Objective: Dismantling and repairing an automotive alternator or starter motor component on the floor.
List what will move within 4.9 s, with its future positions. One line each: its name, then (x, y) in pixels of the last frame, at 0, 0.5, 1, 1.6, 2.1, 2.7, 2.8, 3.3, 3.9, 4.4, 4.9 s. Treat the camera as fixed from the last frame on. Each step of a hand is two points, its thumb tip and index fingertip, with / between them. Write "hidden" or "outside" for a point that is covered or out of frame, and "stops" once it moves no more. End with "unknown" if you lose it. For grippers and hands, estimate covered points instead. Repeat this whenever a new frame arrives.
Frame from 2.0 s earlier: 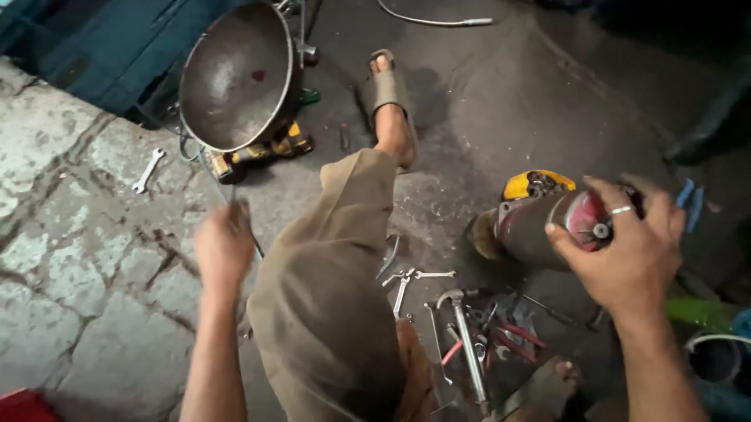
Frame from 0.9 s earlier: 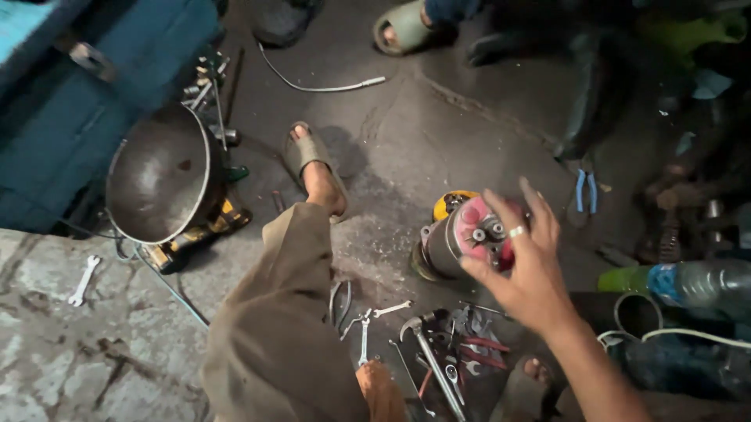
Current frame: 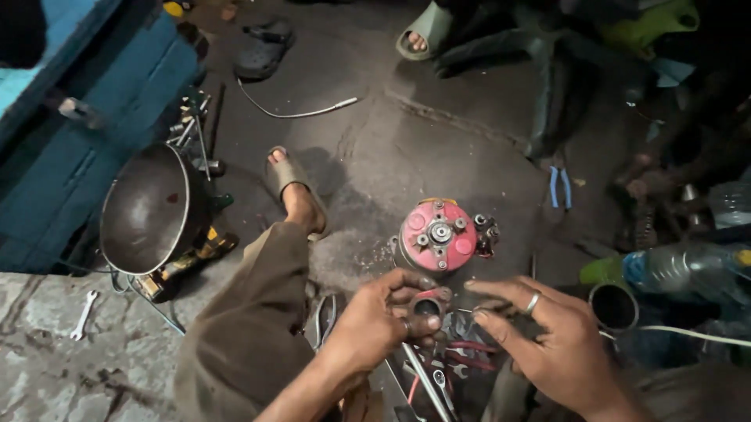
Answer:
small red bearing cap: (427, 307) (440, 304) (445, 305) (449, 301) (451, 293) (460, 277) (459, 277) (455, 284) (457, 282) (462, 272) (463, 272)
oval gasket: hidden hidden hidden hidden hidden hidden hidden (461, 281) (459, 281) (463, 272) (483, 239)
left hand: (435, 325)/(434, 293) (456, 318)/(451, 284) (448, 311)/(447, 272) (449, 308)/(455, 273) (460, 307)/(456, 269) (439, 272)/(457, 266) (436, 273)/(453, 263) (445, 284)/(441, 256) (447, 285)/(433, 247) (469, 300)/(444, 237) (460, 293)/(444, 245)
right hand: (479, 321)/(474, 287) (463, 318)/(465, 287) (470, 310)/(477, 286) (475, 306)/(483, 283) (478, 299)/(481, 275) (489, 283)/(491, 265) (493, 281)/(496, 266) (497, 285)/(486, 254) (482, 284)/(473, 266) (494, 262)/(483, 253) (524, 262)/(521, 248)

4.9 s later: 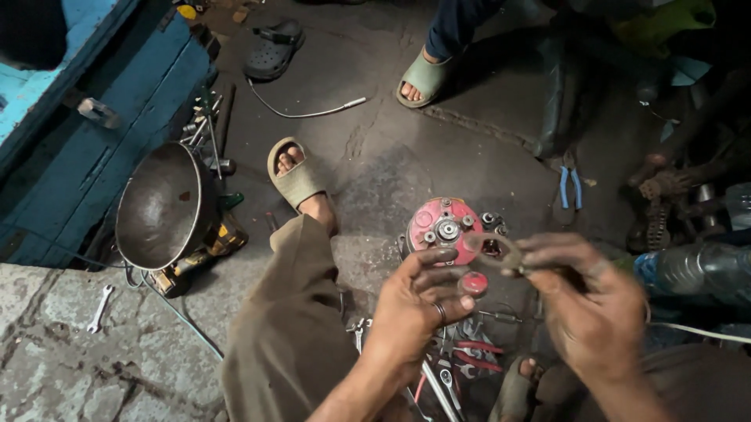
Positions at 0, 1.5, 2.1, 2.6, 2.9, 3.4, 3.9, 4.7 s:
small red bearing cap: (473, 284) (458, 277) (459, 284) (464, 248) (446, 232) stops
left hand: (470, 305)/(454, 254) (441, 276)/(428, 234) (444, 288)/(436, 260) (456, 265)/(449, 245) (444, 245)/(418, 224) (433, 248)/(424, 217) (439, 249)/(431, 224) (441, 250)/(427, 214)
right hand: (536, 276)/(534, 261) (494, 296)/(494, 255) (484, 290)/(474, 267) (478, 235)/(469, 221) (449, 217)/(440, 210) (444, 220)/(439, 209) (449, 220)/(443, 211) (452, 219)/(449, 207)

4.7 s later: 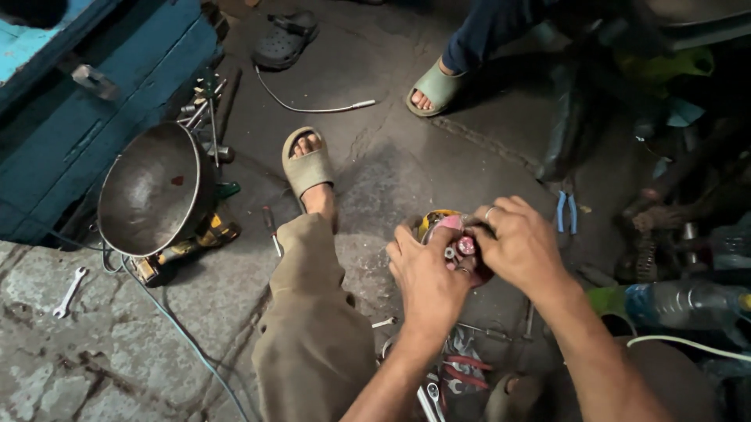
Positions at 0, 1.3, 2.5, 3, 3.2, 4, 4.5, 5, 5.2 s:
small red bearing cap: (466, 246) (473, 241) (473, 245) (475, 245) (474, 249) (474, 246) (470, 246) (475, 247) (482, 253)
green-handled screwdriver: (493, 333) (493, 333) (493, 333) (493, 333) (493, 333) (495, 318) hidden hidden hidden
left hand: (464, 263)/(453, 224) (465, 252)/(479, 211) (471, 261)/(475, 209) (489, 265)/(479, 220) (491, 269)/(477, 222) (492, 266)/(474, 221) (483, 264)/(467, 222) (492, 268)/(472, 224) (495, 273)/(475, 228)
right hand: (475, 231)/(473, 219) (495, 243)/(491, 218) (493, 251)/(492, 226) (494, 315)/(493, 320) (483, 353)/(483, 358) (506, 325)/(503, 330) (486, 359)/(481, 355) unknown

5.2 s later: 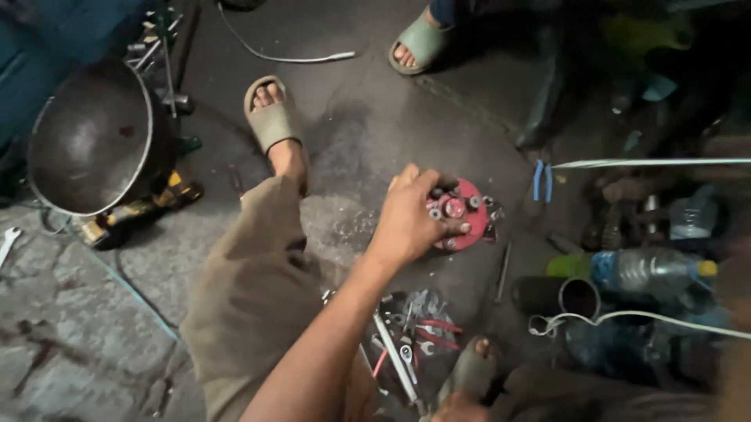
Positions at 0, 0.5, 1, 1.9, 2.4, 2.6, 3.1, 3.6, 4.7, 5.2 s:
green-handled screwdriver: hidden (531, 149) (519, 153) (509, 146) (508, 134) (510, 136) (503, 146) (521, 141) (504, 138) (514, 124)
left hand: (467, 226)/(450, 181) (461, 225)/(444, 180) (462, 224)/(445, 181) (462, 222)/(444, 175) (458, 219)/(433, 171) (458, 220)/(434, 173) (458, 218)/(439, 176) (462, 221)/(442, 176) (455, 216)/(441, 177) (461, 218)/(444, 177)
right hand: (645, 175)/(654, 151) (522, 150)/(544, 126) (509, 149)/(529, 129) (498, 153)/(500, 96) (484, 147)/(482, 75) (486, 152)/(483, 75) (501, 155)/(481, 89) (503, 152)/(505, 81) (488, 152)/(483, 84) (491, 140)/(496, 65)

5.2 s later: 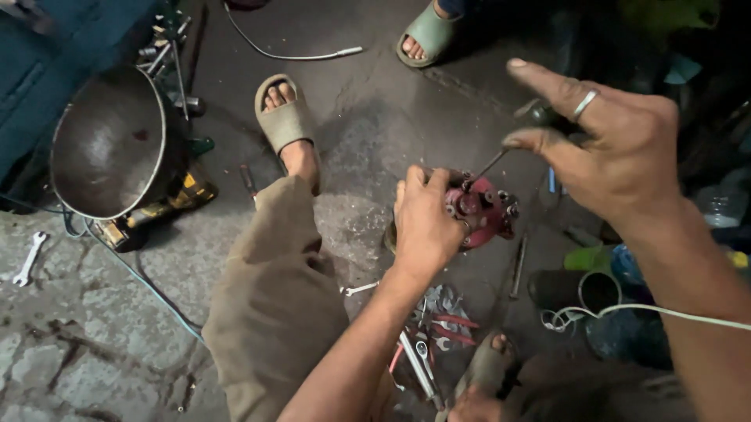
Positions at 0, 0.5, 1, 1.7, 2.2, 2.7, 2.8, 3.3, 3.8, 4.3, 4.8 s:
starter motor with red end cover: (474, 213) (474, 213) (474, 213) (474, 213) (474, 213) (472, 211) (474, 212) (474, 211) (476, 208) (481, 209) (491, 206)
green-handled screwdriver: (534, 123) (536, 122) (521, 126) (520, 137) (534, 143) (552, 139) (551, 139) (541, 142) (543, 138) (548, 140) (581, 119)
left hand: (478, 220)/(459, 179) (480, 221)/(456, 179) (470, 213)/(458, 178) (481, 223)/(463, 177) (479, 221)/(460, 175) (460, 226)/(466, 175) (460, 225)/(467, 176) (457, 227)/(467, 174) (439, 232)/(469, 173) (469, 221)/(471, 174) (462, 194)/(468, 170)
right hand: (510, 141)/(515, 64) (520, 141)/(520, 71) (518, 141)/(495, 109) (521, 151)/(505, 121) (517, 152)/(525, 120) (538, 150)/(538, 100) (533, 154)/(532, 102) (533, 160)/(525, 103) (544, 153)/(539, 107) (540, 153)/(536, 117) (562, 137)/(569, 106)

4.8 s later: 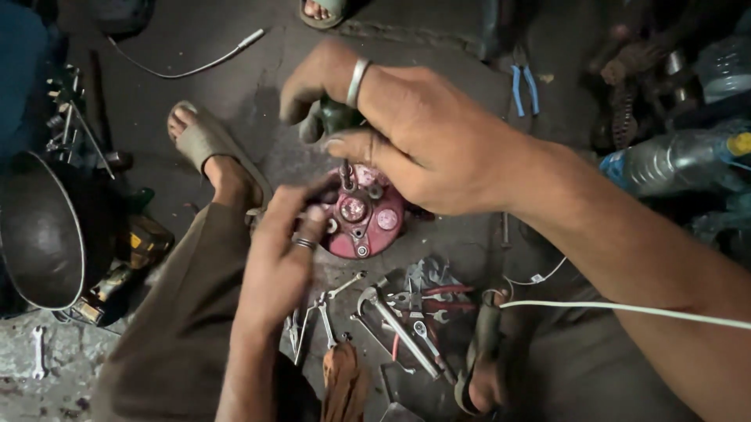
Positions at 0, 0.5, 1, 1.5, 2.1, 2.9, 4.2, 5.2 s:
green-handled screwdriver: (338, 121) (394, 87) (400, 157) (385, 179) (411, 179) (363, 253) (403, 186) hidden
left hand: (323, 211)/(326, 178) (278, 194)/(290, 183) (324, 222)/(322, 197) (331, 228)/(330, 202) (341, 239)/(329, 203) (344, 250)/(327, 205) (350, 248)/(332, 200) (348, 250)/(332, 199)
right hand: (330, 150)/(304, 116) (378, 127)/(355, 85) (393, 169)/(393, 109) (379, 200)/(373, 147) (411, 190)/(411, 152) (406, 284)/(361, 272) (407, 200)/(410, 179) unknown

